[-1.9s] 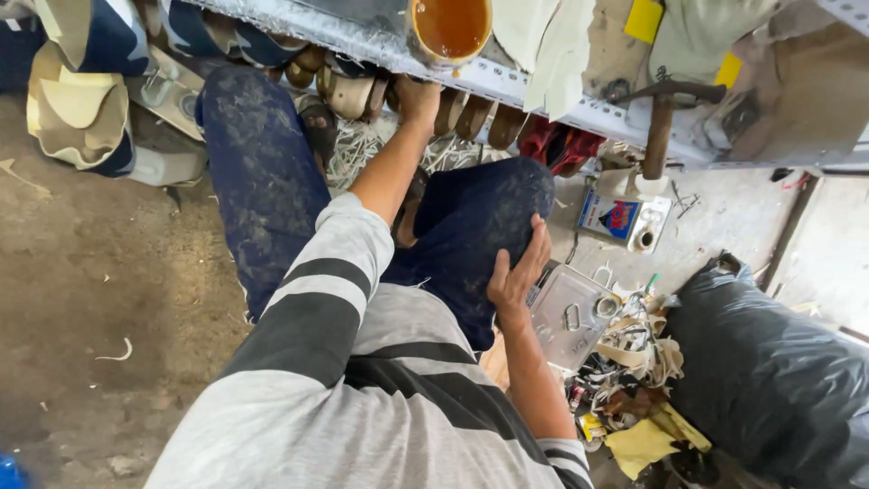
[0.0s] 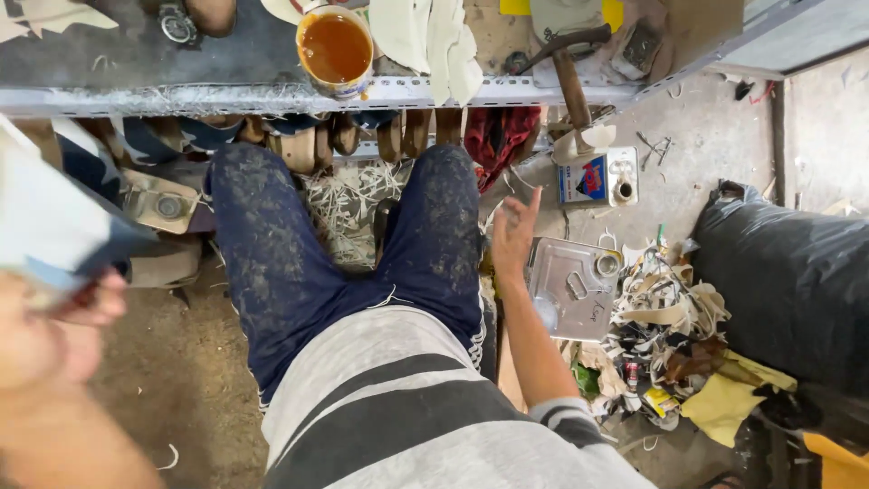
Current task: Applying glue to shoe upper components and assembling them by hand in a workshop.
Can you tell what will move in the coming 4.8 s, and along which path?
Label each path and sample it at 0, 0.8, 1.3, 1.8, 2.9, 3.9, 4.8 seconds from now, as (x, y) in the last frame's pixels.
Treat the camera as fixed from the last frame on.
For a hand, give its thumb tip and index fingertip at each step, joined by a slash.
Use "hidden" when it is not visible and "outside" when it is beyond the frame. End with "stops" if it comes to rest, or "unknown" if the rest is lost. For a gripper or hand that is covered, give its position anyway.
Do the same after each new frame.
navy and white shoe upper with beige lining: (57, 224) (117, 253) (165, 265) (98, 351) (113, 348) (96, 319) (386, 186)
red camouflage drawstring bag: (500, 140) (495, 141) (534, 174) (384, 210) outside (10, 140) (44, 104)
left hand: (75, 285)/(122, 257) (208, 295)/(205, 279) (248, 291)/(255, 287) (201, 349)/(201, 357) (179, 344)/(176, 333) (191, 290)/(194, 288) (129, 119)/(148, 107)
right hand: (496, 208)/(540, 185) (510, 123)/(548, 110) (545, 191)/(607, 168) (431, 239)/(474, 173) outside (236, 243)/(241, 152) (407, 219)/(439, 167)

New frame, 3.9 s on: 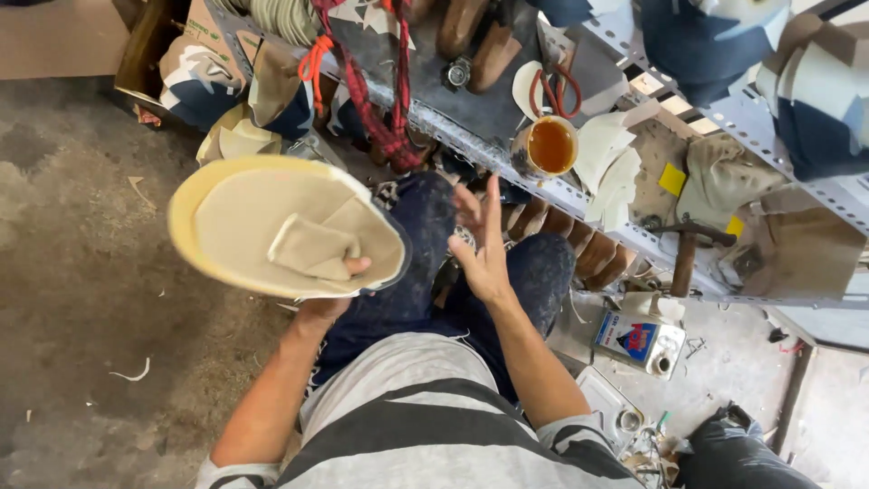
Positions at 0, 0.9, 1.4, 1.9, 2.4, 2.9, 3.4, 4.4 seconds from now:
navy and white shoe upper with beige lining: (289, 227) (552, 256) (540, 227) (505, 206) (459, 368) (441, 375) (426, 383) (391, 332)
red camouflage drawstring bag: (373, 88) (408, 80) hidden hidden hidden hidden hidden hidden
left hand: (368, 246)/(362, 246) (419, 111)/(425, 108) unknown
right hand: (449, 236)/(495, 179) (559, 290)/(600, 266) (549, 259)/(595, 230) (540, 250)/(590, 215) (501, 300)/(548, 231) (508, 303)/(550, 255) (504, 298)/(538, 254) (495, 299)/(534, 258)

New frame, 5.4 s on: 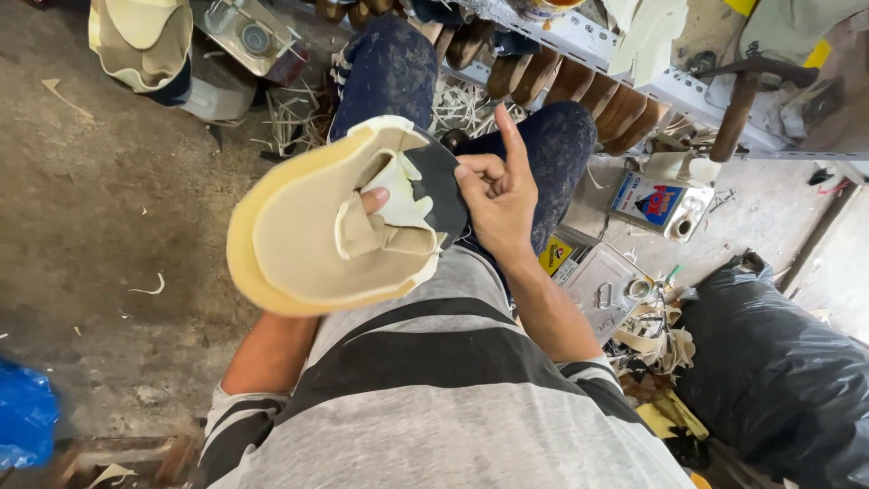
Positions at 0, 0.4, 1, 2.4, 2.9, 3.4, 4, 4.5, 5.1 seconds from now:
navy and white shoe upper with beige lining: (348, 217) (366, 207) (355, 140) (381, 55) (374, 61) (361, 68) (375, 221) (375, 211) (343, 125)
left hand: (388, 204)/(369, 195) (363, 185)/(363, 169) (352, 139)/(354, 121) (348, 108)/(359, 104) (346, 122)/(358, 116) (353, 137)/(358, 125) (338, 159)/(345, 146) (337, 163)/(343, 138) (336, 134)/(340, 115)
right hand: (463, 168)/(508, 113) (417, 137)/(441, 65) (513, 27)/outside (439, 92)/(417, 68) (429, 119)/(398, 105) (439, 97)/(394, 88) (527, 29)/outside outside (459, 119)/(435, 87)

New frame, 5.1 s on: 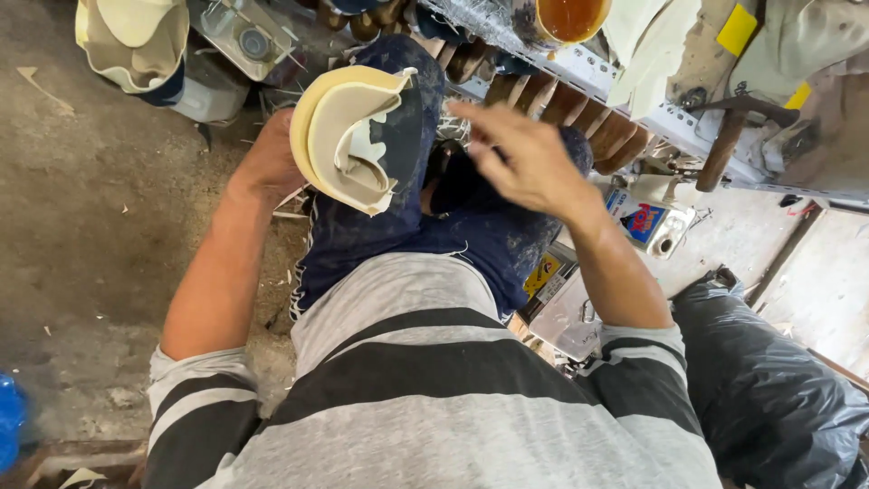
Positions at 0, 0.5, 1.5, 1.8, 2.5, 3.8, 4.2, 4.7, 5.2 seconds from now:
navy and white shoe upper with beige lining: (353, 139) (367, 125) (345, 190) (347, 167) (354, 173) (353, 180) (301, 80) (381, 74) (377, 81)
left hand: (346, 149)/(350, 128) (352, 140)/(356, 126) (330, 142)/(332, 122) (328, 136)/(329, 103) (337, 126)/(341, 102) (324, 128)/(330, 108) (322, 142)/(337, 128) (328, 130)/(347, 114) (325, 129)/(347, 117)
right hand: (476, 146)/(453, 112) (439, 180)/(403, 165) (477, 134)/(464, 107) (524, 47)/outside (433, 165)/(405, 138) (421, 224)/(404, 213) (547, 42)/outside (581, 91)/(584, 66) (442, 108)/(428, 65)

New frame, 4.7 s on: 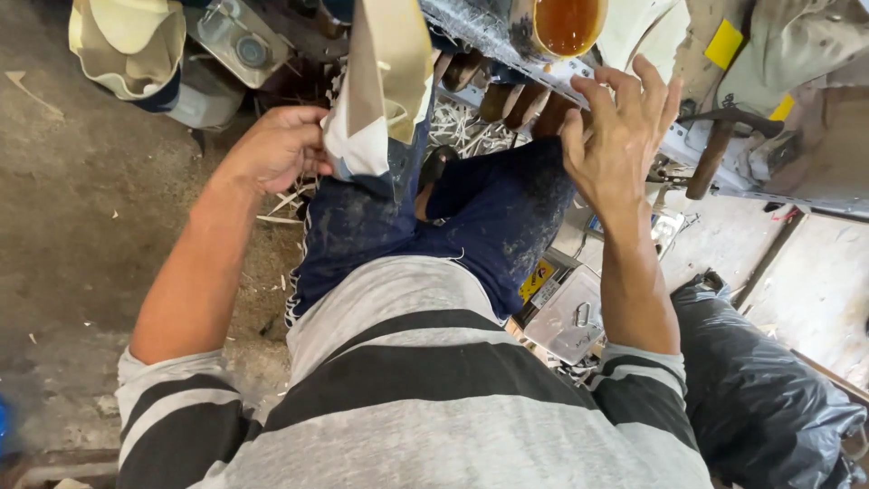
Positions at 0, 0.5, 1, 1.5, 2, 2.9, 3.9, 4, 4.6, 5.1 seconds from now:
navy and white shoe upper with beige lining: (380, 88) (376, 95) (376, 101) (363, 102) (362, 144) (358, 89) (363, 207) (364, 208) (351, 231) (362, 150)
left hand: (327, 142)/(346, 127) (325, 142)/(346, 130) (319, 149)/(340, 124) (318, 155)/(337, 129) (325, 168)/(336, 147) (317, 153)/(336, 131) (337, 160)/(344, 159) (338, 165)/(343, 166) (330, 168)/(338, 161) (308, 144)/(310, 136)
right hand: (576, 109)/(579, 85) (440, 123)/(427, 83) (429, 160)/(415, 121) (427, 175)/(409, 141) (450, 206)/(432, 180) (469, 156)/(459, 109) (421, 217)/(401, 195) (413, 223)/(395, 191) (416, 230)/(385, 213) (404, 186)/(452, 117)

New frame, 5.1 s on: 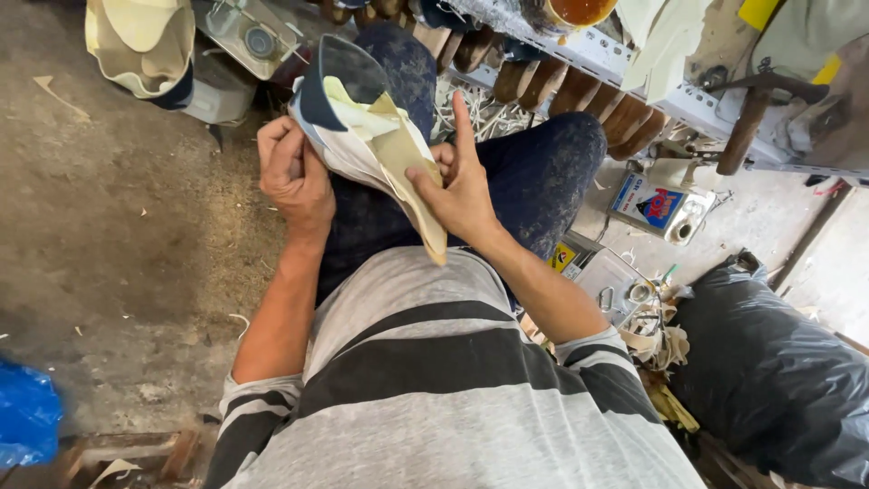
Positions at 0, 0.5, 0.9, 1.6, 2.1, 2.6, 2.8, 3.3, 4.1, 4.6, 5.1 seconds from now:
navy and white shoe upper with beige lining: (369, 140) (367, 172) (376, 179) (379, 174) (370, 170) (372, 177) (371, 176) (369, 174) (378, 173) (370, 175) (367, 180)
left hand: (315, 137)/(317, 129) (320, 152)/(318, 148) (333, 169)/(340, 155) (322, 183)/(341, 170) (322, 193)/(341, 170) (316, 191)/(337, 170) (314, 193)/(336, 172) (315, 193)/(336, 169) (320, 179)/(333, 164) (319, 189)/(331, 169) (314, 182)/(328, 166)
right hand: (413, 175)/(460, 102) (381, 226)/(378, 150) (496, 146)/(542, 100) (570, 59)/(600, 36) (390, 185)/(377, 133) (411, 184)/(386, 161) (409, 179)/(392, 156) (415, 179)/(401, 158) (575, 80)/(589, 55) (365, 177)/(342, 156) (378, 181)/(356, 162)

